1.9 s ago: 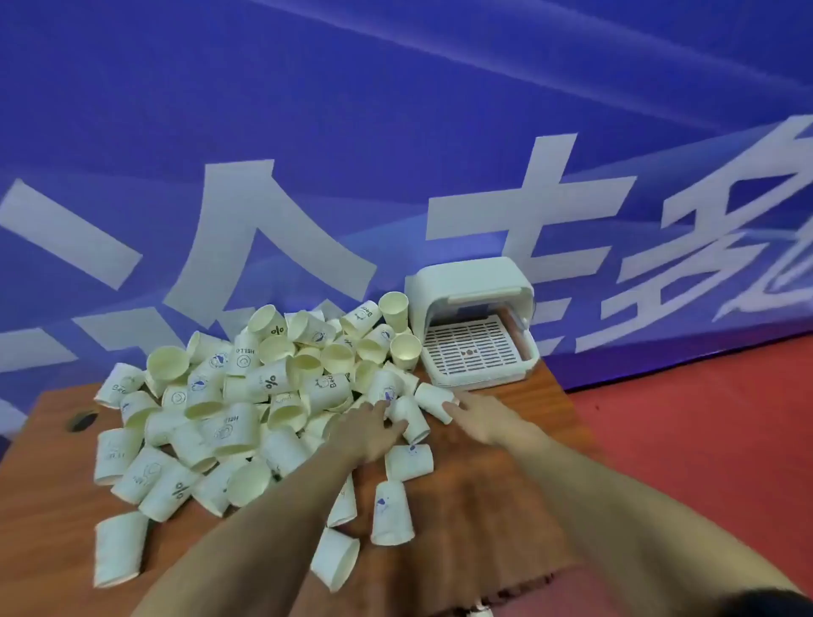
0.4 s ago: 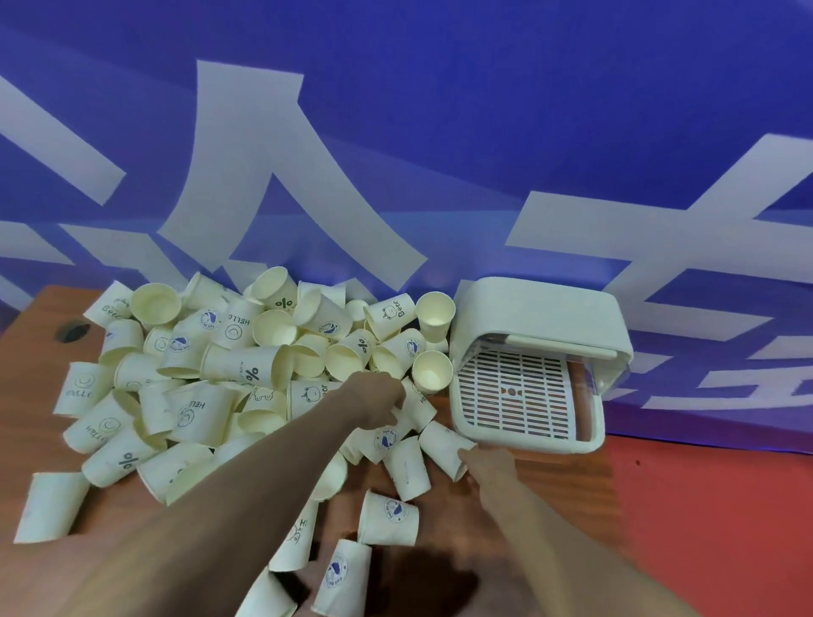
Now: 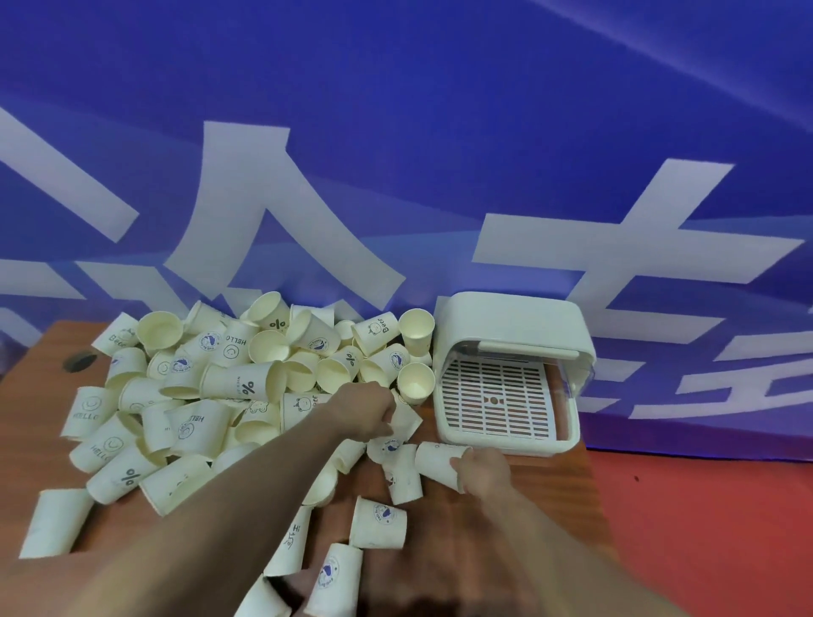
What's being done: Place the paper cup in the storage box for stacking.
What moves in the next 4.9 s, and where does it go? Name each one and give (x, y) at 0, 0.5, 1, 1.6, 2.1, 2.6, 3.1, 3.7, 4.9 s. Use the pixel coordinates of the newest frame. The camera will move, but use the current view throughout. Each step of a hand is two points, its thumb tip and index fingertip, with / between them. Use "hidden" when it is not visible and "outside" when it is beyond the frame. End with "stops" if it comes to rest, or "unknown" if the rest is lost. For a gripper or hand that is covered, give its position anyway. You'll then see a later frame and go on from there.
white paper cup with blue logo: (386, 447) (446, 390) (470, 391) (467, 399) (461, 403) (461, 403) hidden hidden hidden
white paper cup with dark print: (440, 464) (505, 427) (527, 398) (514, 392) (486, 386) (468, 398) (464, 403) stops
white paper cup with blue logo: (379, 524) (379, 524) (379, 524) (379, 524) (379, 524) (379, 524) (379, 524) (379, 524) (383, 507)
white paper cup with blue logo: (403, 476) (403, 476) (403, 476) (403, 476) (403, 476) (403, 476) (403, 476) (403, 476) (427, 469)
left hand: (391, 427)/(381, 422) (447, 402)/(432, 405) (460, 408)/(451, 412) (468, 416)/(452, 417) (437, 417)/(434, 407) (409, 409)/(398, 401) (407, 403)/(395, 395) (404, 426)/(391, 416) (375, 503)/(365, 509)
right hand: (452, 461)/(458, 473) (523, 438)/(535, 456) (541, 409)/(543, 429) (520, 429)/(527, 431) (510, 447)/(511, 438) (495, 459)/(490, 445) (485, 445)/(489, 437) (506, 450)/(507, 455) (431, 459)/(435, 444)

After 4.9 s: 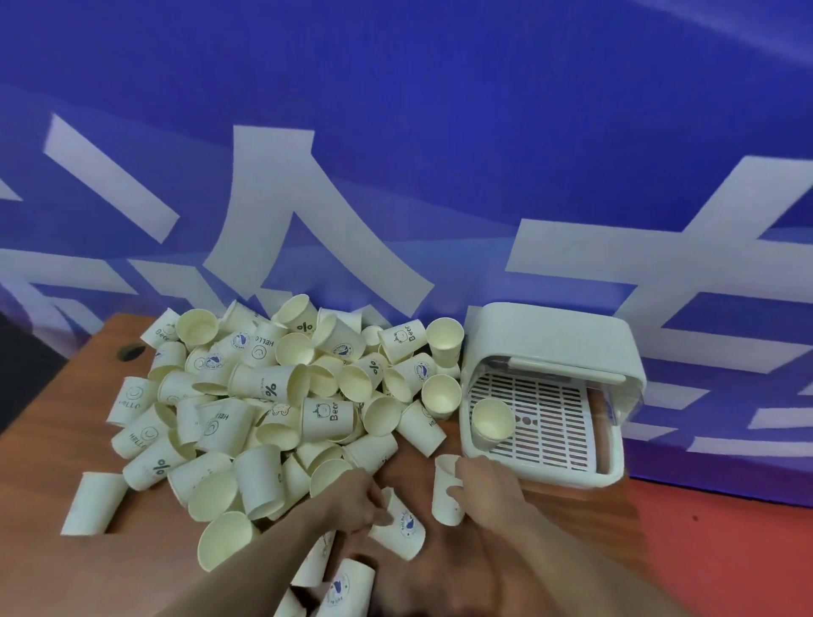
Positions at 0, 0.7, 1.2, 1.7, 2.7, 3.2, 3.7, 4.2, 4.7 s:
white paper cup with blue logo: (398, 525) (479, 388) (479, 413) (483, 424) hidden hidden hidden hidden hidden
white paper cup with blue logo: (447, 490) (579, 458) (579, 446) (560, 422) (492, 417) (490, 422) stops
left hand: (388, 521)/(376, 528) (485, 409)/(466, 414) (473, 423)/(472, 428) (484, 431)/(470, 425) (409, 430)/(394, 431) (402, 392)/(391, 396) (407, 392)/(398, 407) (412, 387)/(406, 407) (409, 377)/(403, 394)
right hand: (450, 480)/(456, 464) (568, 457)/(575, 477) (571, 454)/(580, 474) (558, 449)/(561, 459) (510, 438)/(503, 432) (476, 397)/(465, 392) (460, 352)/(452, 350) (456, 354)/(446, 349) (478, 400)/(464, 385)

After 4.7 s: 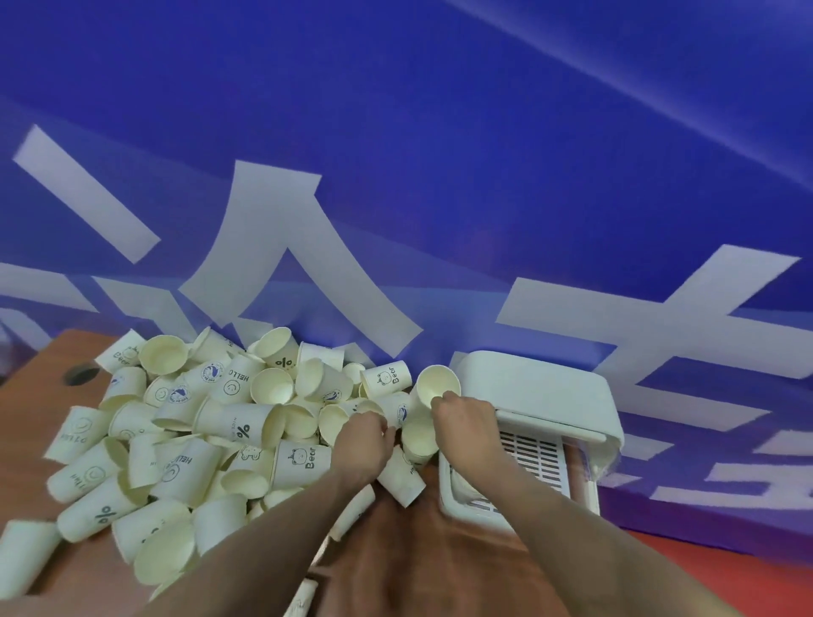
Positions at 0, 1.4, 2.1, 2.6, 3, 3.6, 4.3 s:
white paper cup with blue logo: (385, 411) (482, 463) (478, 474) hidden hidden hidden hidden
white paper cup: (433, 392) (562, 487) (504, 460) (477, 465) stops
left hand: (393, 425)/(385, 443) (455, 476)/(457, 477) (426, 479)/(415, 471) (396, 471)/(381, 469) (390, 473)/(376, 470) (299, 561)/(299, 550) (272, 595)/(278, 568)
right hand: (464, 454)/(451, 439) (581, 562)/(583, 547) (525, 548)/(525, 530) (494, 494)/(486, 489) (482, 490)/(478, 479) (369, 607)/(377, 605) outside

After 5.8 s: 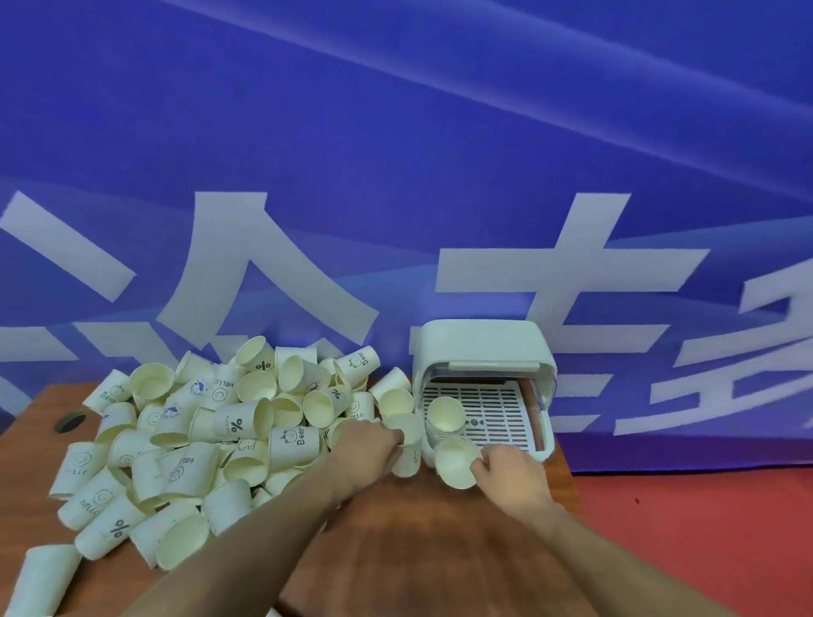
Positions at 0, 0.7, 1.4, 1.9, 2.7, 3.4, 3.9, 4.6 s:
white paper cup with animal drawing: (404, 443) (451, 404) (445, 414) hidden hidden hidden hidden hidden
white paper cup with blue logo: (457, 462) (505, 443) (466, 402) (449, 413) stops
white paper cup with percent sign: (232, 421) (232, 421) (232, 421) (232, 421) (232, 421) (235, 414) (238, 415) (297, 398)
white paper cup with percent sign: (327, 405) (327, 405) (327, 405) (327, 405) (327, 405) (327, 405) (325, 406) (362, 405)
left hand: (401, 444)/(394, 441) (442, 418)/(437, 420) (425, 422)/(419, 419) (391, 436)/(384, 429) (357, 425)/(350, 422) (253, 407)/(229, 431) (258, 412)/(234, 434) (276, 390)/(264, 413)
right hand: (479, 456)/(488, 473) (530, 441)/(540, 458) (494, 404)/(506, 416) (470, 409)/(480, 421) (417, 403)/(434, 419) (332, 404)/(345, 413) (334, 398)/(340, 405) (381, 395)/(390, 406)

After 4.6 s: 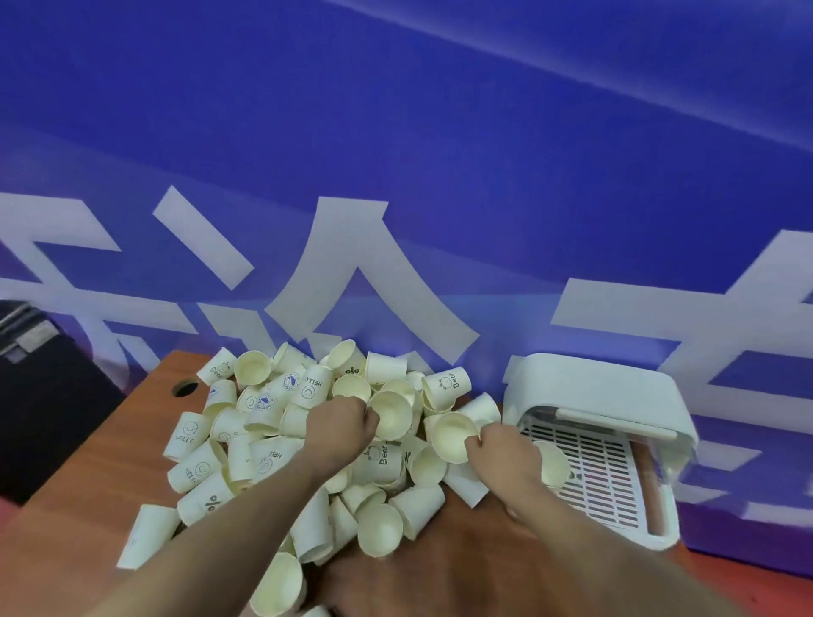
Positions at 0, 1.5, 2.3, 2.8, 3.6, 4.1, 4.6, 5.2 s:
white paper cup with percent sign: (385, 415) (545, 463) hidden hidden hidden hidden hidden hidden
white paper cup with percent sign: (451, 436) (619, 470) (546, 459) (546, 462) (546, 462) (550, 434) (540, 433) (541, 427)
left hand: (369, 408)/(354, 430) (534, 444)/(515, 465) (483, 456)/(464, 482) (491, 470)/(476, 496) (543, 478)/(549, 459) (561, 444)/(544, 427) (550, 442)/(539, 424) (492, 466)/(496, 487)
right hand: (478, 434)/(484, 447) (650, 485)/(670, 515) (568, 460)/(580, 480) (568, 462)/(581, 487) (572, 439)/(549, 468) (567, 422)/(548, 418) (559, 420)/(538, 419) (542, 474)/(560, 497)

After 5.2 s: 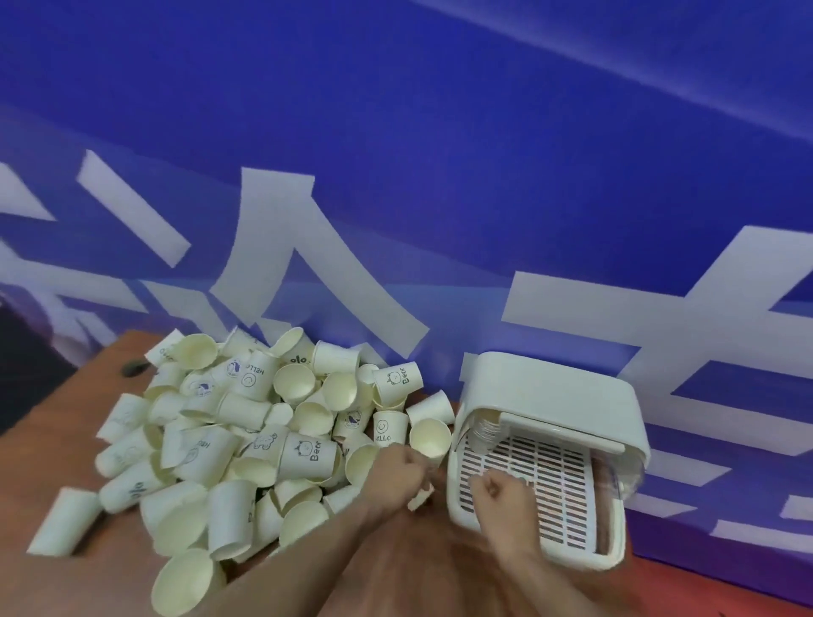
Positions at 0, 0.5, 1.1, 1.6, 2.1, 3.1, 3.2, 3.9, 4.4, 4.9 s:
white paper cup: (187, 583) (183, 591) (223, 572) (417, 503) (480, 471) (484, 475) (484, 475) hidden hidden hidden
white paper cup with HELLO smiley: hidden (256, 615) (303, 604) (483, 534) (588, 521) (533, 475) (521, 472) (488, 469) (485, 472) (484, 488)
left hand: (419, 471)/(420, 494) (180, 537)/(173, 547) (218, 593)/(208, 599) (417, 518)/(409, 521) (488, 484)/(475, 481) (459, 494)/(448, 484) (448, 490)/(438, 481) (409, 491)/(397, 493) (396, 493)/(383, 495) (346, 511)/(336, 507)
right hand: (475, 482)/(490, 508) (297, 590)/(315, 613) (328, 600)/outside (498, 534)/(518, 552) (585, 535)/(598, 565) (528, 520)/(529, 523) (518, 522)/(520, 527) (505, 546)/(503, 531) (477, 499)/(476, 491) (424, 514)/(431, 512)

